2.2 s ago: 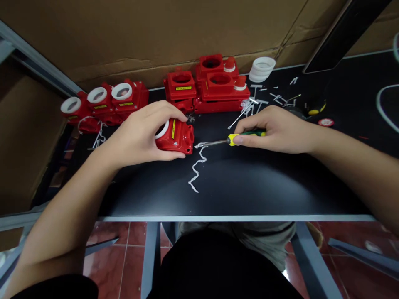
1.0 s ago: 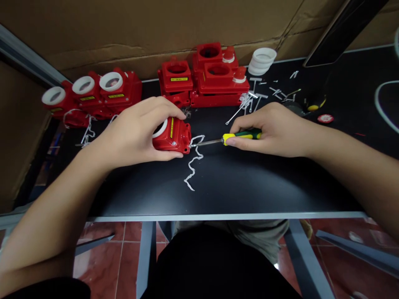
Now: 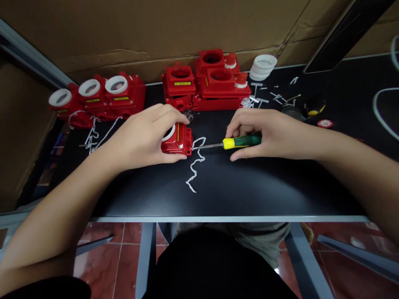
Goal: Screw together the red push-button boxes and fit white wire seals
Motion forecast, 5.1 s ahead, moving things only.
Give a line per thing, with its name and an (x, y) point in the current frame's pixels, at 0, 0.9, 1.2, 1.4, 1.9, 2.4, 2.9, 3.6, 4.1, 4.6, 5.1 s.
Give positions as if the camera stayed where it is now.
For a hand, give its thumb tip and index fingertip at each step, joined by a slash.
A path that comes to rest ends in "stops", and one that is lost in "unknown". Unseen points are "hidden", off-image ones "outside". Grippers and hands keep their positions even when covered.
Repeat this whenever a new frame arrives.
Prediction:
right hand: (226, 157)/(229, 143) (226, 155)/(228, 140) (225, 150)/(225, 141) (226, 155)/(227, 142) (229, 149)/(223, 138) (228, 151)/(229, 137) (226, 148)/(220, 138) (226, 155)/(225, 136) (227, 148)/(225, 134) (227, 152)/(224, 134) (227, 154)/(224, 136)

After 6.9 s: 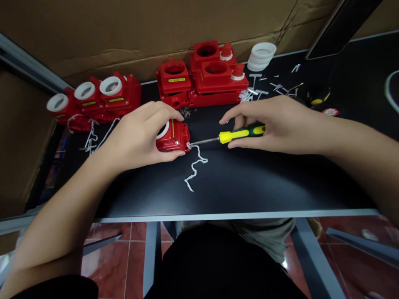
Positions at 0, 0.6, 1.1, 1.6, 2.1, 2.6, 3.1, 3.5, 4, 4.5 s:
red push-button box with white ring: (167, 136) (167, 136) (167, 135) (167, 135) (166, 135) (166, 135) (167, 136) (168, 140) (156, 134) (147, 131)
yellow and green screwdriver: (227, 137) (226, 138) (226, 138) (226, 137) (226, 139) (225, 138) (226, 138) (226, 145) (237, 138) (239, 138)
white string: (198, 162) (198, 162) (198, 162) (198, 162) (198, 162) (198, 162) (198, 162) (198, 162) (198, 162) (198, 153)
left hand: (182, 147)/(184, 123) (182, 147)/(184, 123) (183, 148)/(184, 123) (182, 147)/(184, 123) (182, 148)/(185, 123) (182, 147)/(183, 122) (183, 149)/(182, 122) (180, 151)/(182, 127) (168, 143)/(170, 124) (182, 164)/(190, 175)
right hand: (228, 144)/(219, 129) (227, 145)/(218, 131) (226, 150)/(217, 131) (226, 148)/(216, 130) (226, 149)/(217, 130) (226, 146)/(217, 131) (230, 144)/(218, 128) (232, 150)/(217, 136) (243, 145)/(224, 131) (239, 149)/(227, 136)

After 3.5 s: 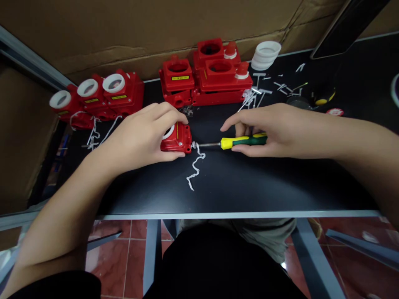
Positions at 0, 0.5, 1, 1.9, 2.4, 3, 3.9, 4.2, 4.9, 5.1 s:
red push-button box with white ring: (171, 138) (158, 132) (146, 128) stops
yellow and green screwdriver: (228, 144) (240, 137) (242, 137) stops
white string: (198, 159) (198, 159) (201, 152) (207, 159) (210, 158) (215, 158) (213, 159) (214, 159) (194, 168) (195, 166)
small T-shaped metal hammer: hidden (239, 110) (239, 110) (239, 118) (250, 111) (223, 161) (219, 159) (220, 158) (214, 163) (212, 164)
left hand: (182, 149)/(184, 126) (170, 142)/(173, 123) (185, 162)/(193, 173) (204, 162)/(199, 170) (214, 160)/(213, 165) (220, 163)/(210, 170) (218, 163)/(214, 168) (217, 163)/(214, 168) (212, 166)/(206, 174) (208, 164)/(207, 171)
right hand: (234, 149)/(220, 135) (245, 145)/(227, 130) (242, 148)/(229, 135) (239, 119)/(231, 124) (250, 105)/(242, 106) (229, 160)/(206, 168) (226, 160)/(217, 161) (224, 159)/(219, 158) (224, 163)/(219, 164) (221, 164)/(217, 162)

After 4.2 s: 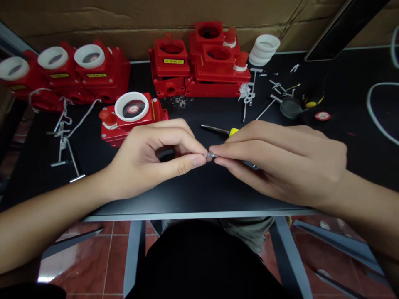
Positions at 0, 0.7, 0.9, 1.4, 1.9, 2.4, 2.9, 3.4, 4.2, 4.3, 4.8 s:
white string: (208, 156) (185, 165) (186, 163) (190, 158) (197, 151) (216, 163) (216, 129) (199, 140) (205, 131) (204, 129) (193, 133)
small T-shaped metal hammer: (214, 155) (206, 160) (204, 161) (204, 160) (205, 159) (250, 161) (219, 155) stops
left hand: (211, 161)/(207, 167) (205, 164)/(198, 172) (200, 162)/(199, 169) (199, 169)/(193, 172) (193, 147)/(192, 156) (208, 161)/(210, 155) (204, 153)/(202, 169) (202, 147)/(211, 163) (206, 146)/(207, 148) (204, 142)/(204, 145) (194, 129)/(185, 130)
right hand: (218, 158)/(212, 155) (217, 161)/(211, 162) (214, 162)/(209, 160) (210, 167)/(206, 164) (210, 160)/(208, 159) (213, 164)/(207, 171) (230, 109)/(221, 115) (212, 146)/(204, 150) (193, 146)/(199, 155) (190, 146)/(195, 154) (176, 158)/(188, 151)

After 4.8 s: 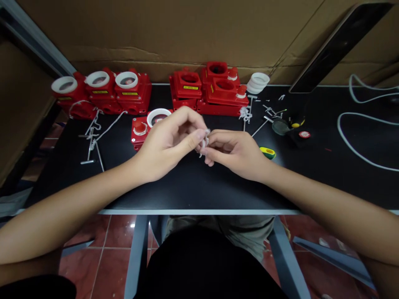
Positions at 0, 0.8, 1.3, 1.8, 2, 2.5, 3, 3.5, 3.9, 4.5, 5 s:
white string: (205, 141) (207, 141) (218, 142) (222, 137) (220, 138) (206, 136) (211, 150) (212, 146) (210, 148) (210, 148) (210, 145)
left hand: (214, 136)/(204, 137) (215, 153)/(205, 160) (208, 156)/(201, 162) (206, 157)/(210, 167) (212, 157)/(222, 167) (201, 135)/(210, 137) (208, 157)/(210, 164) (211, 156)/(212, 158) (219, 154)/(210, 158) (220, 155)/(210, 159) (220, 150)/(210, 156)
right hand: (196, 158)/(202, 155) (207, 155)/(207, 148) (228, 135)/(227, 143) (233, 112)/(234, 123) (222, 123)/(226, 129) (216, 149)/(215, 154) (209, 150)/(211, 153) (208, 153)/(216, 146) (206, 155)/(214, 149) (209, 153)/(224, 140) (212, 155)/(210, 148)

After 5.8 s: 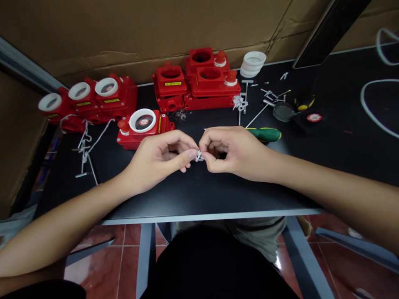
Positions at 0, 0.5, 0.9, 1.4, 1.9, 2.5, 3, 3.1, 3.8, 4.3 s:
white string: (199, 156) (193, 155) (194, 154) (194, 152) (195, 152) (195, 147) (200, 146) (202, 143) (204, 143) (200, 145)
left hand: (205, 157)/(197, 154) (199, 165)/(196, 160) (199, 164)/(195, 162) (198, 161)/(197, 160) (204, 155)/(195, 160) (205, 152)/(197, 156) (205, 153)/(195, 156) (205, 153)/(194, 157) (204, 154)/(193, 158) (189, 155)/(183, 159)
right hand: (203, 160)/(206, 160) (200, 162)/(203, 162) (200, 159)/(202, 160) (197, 160)/(201, 157) (196, 159)/(203, 155) (199, 154)/(203, 156) (207, 152)/(216, 148) (208, 149)/(217, 142) (198, 157)/(203, 148) (198, 155)/(205, 147)

